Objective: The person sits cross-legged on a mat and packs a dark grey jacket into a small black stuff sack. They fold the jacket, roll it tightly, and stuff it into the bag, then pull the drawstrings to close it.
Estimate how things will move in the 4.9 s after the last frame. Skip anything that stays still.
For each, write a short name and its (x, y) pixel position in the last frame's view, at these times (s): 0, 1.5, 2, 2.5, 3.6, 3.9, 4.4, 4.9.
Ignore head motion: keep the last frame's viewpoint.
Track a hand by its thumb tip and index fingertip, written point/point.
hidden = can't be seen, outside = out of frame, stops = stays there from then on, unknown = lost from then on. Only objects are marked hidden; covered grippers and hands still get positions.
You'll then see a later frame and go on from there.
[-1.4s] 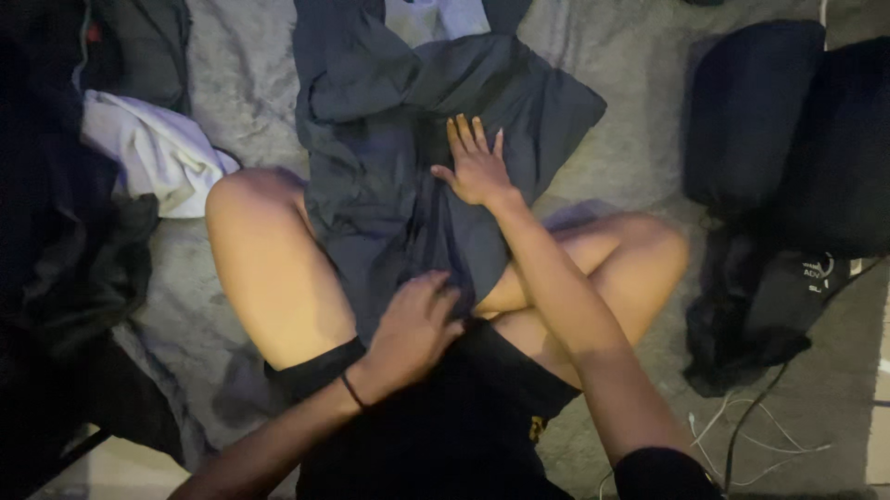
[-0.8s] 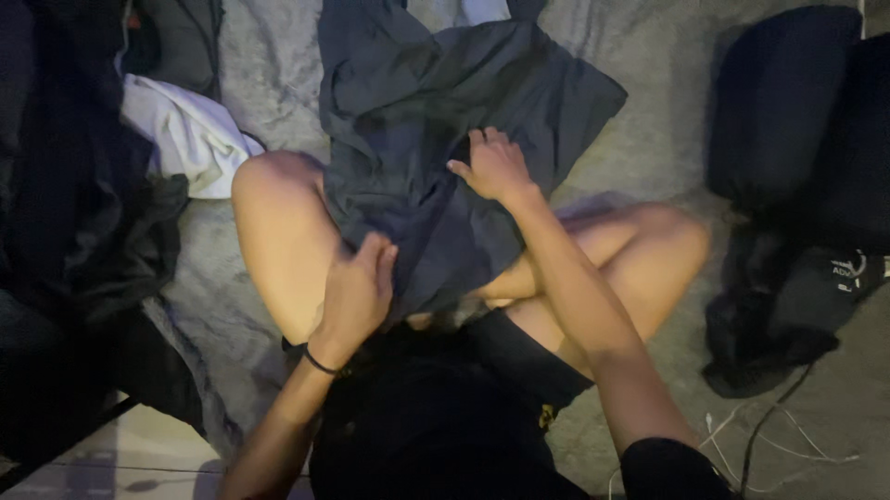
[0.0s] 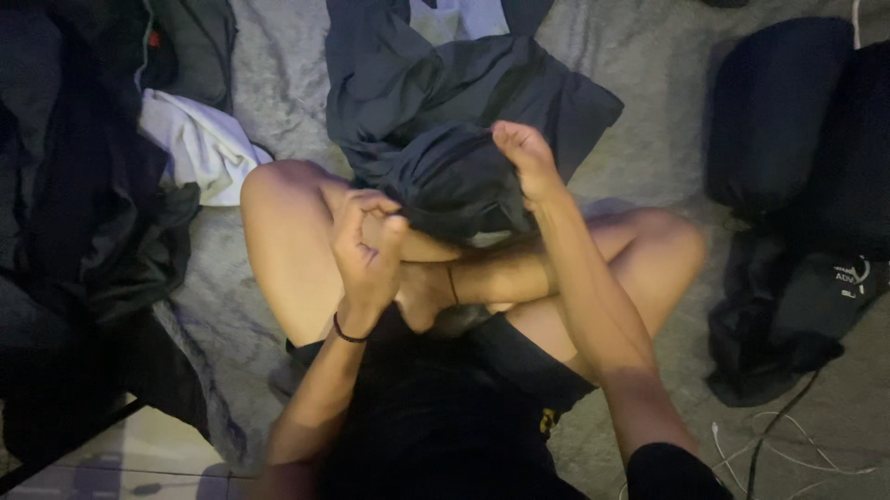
dark grey jacket with light lining: (452, 118) (440, 165) (439, 153) (433, 157) (431, 159) (432, 157) (436, 142) (443, 128)
left hand: (402, 220)/(396, 218) (431, 267)/(423, 267) (477, 143)/(448, 121) (475, 181)/(456, 183) (489, 194)/(471, 197) (490, 209)/(464, 210) (496, 206)/(467, 199) (487, 202)/(469, 198)
right hand: (490, 137)/(492, 151) (505, 139)/(554, 106) (491, 156)/(490, 119) (473, 169)/(486, 146) (497, 148)/(495, 150) (499, 147)/(498, 149) (487, 156)/(488, 155) (487, 166)/(488, 163)

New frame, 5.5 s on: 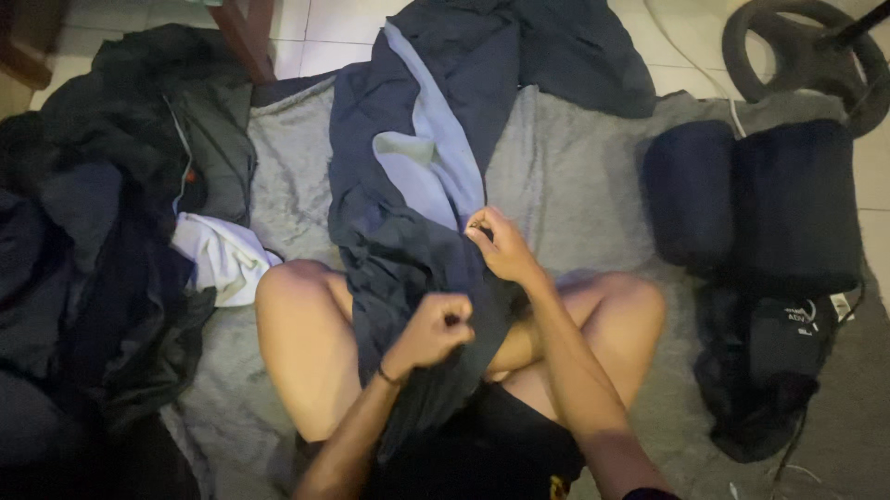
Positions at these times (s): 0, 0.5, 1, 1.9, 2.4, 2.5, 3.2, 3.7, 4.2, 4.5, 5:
dark grey jacket with light lining: (431, 229) (440, 240) (429, 245) (458, 247) (467, 255) (468, 252) (473, 254) (487, 263) (479, 277) (480, 290) (482, 302)
left hand: (473, 340)/(459, 333) outside unknown
right hand: (469, 236)/(469, 233) (479, 215)/(477, 218) (488, 210)/(488, 208) (487, 209)/(487, 211) (465, 254)/(466, 256) (472, 254)/(474, 257) (471, 201)/(475, 201) (501, 229)/(506, 230) (493, 214)/(495, 214) (568, 164)/(564, 164) (641, 159)/(644, 157)

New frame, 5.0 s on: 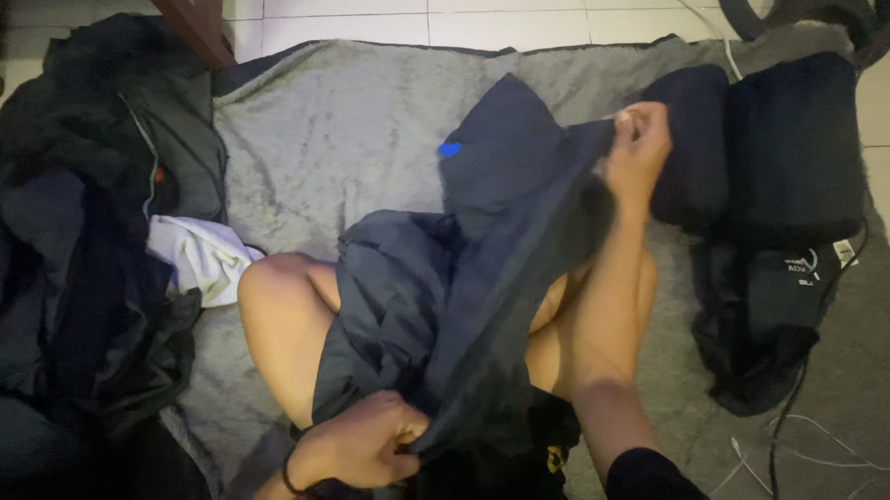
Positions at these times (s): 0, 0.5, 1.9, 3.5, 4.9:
dark grey jacket with light lining: (466, 285) (459, 304) (457, 294) (433, 257) (438, 140)
left hand: (416, 466)/(389, 445) (480, 255)/(459, 183) (454, 134)/(468, 115) (571, 34)/(547, 70) (380, 149)/(370, 174)
right hand: (626, 117)/(629, 115) (506, 185)/(512, 184) (463, 205)/(456, 207) (612, 148)/(630, 108) (435, 219)/(443, 187)

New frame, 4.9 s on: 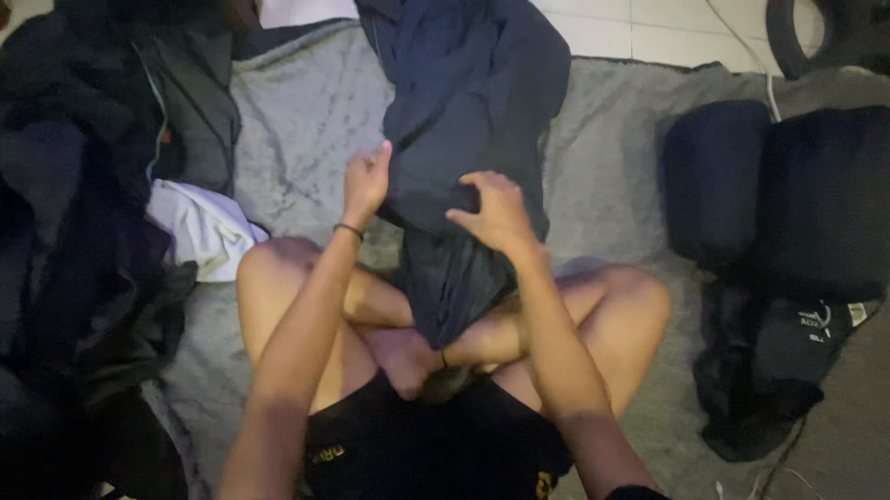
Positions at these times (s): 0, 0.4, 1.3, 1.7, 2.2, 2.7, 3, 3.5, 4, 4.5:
dark grey jacket with light lining: (466, 139) (467, 142) (501, 166) (474, 168) (474, 175) (462, 166) (458, 158) (462, 162) (463, 166) (462, 170)
left hand: (404, 140)/(389, 164) (440, 148)/(433, 128) (465, 344)/(472, 333) (501, 197)/(494, 202) (477, 224)/(458, 224) (455, 230)/(461, 224) (458, 258)/(448, 261) (455, 247)/(456, 265) (412, 229)/(415, 249) (436, 229)/(424, 246)
right hand: (451, 221)/(463, 188) (498, 173)/(496, 183) (634, 160)/(646, 137) (536, 170)/(529, 189) (529, 198)/(531, 193) (475, 234)/(480, 239) (492, 238)/(491, 252) (476, 261)/(482, 284) (445, 270)/(459, 288) (463, 270)/(473, 290)

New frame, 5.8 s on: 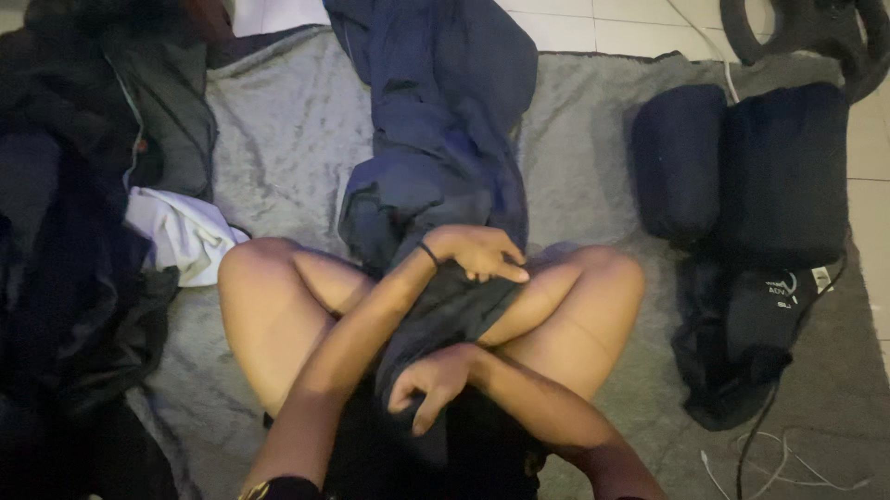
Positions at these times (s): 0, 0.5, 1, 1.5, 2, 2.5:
dark grey jacket with light lining: (445, 187) (437, 189) (433, 126) (432, 133) (431, 143) (430, 145)
left hand: (531, 274)/(529, 263) (452, 205)/(443, 208) unknown
right hand: (415, 442)/(421, 406) (416, 470)/(421, 434) (444, 255)/(450, 261) (450, 247)/(468, 250) (455, 240)/(462, 234) (447, 230)/(467, 226)

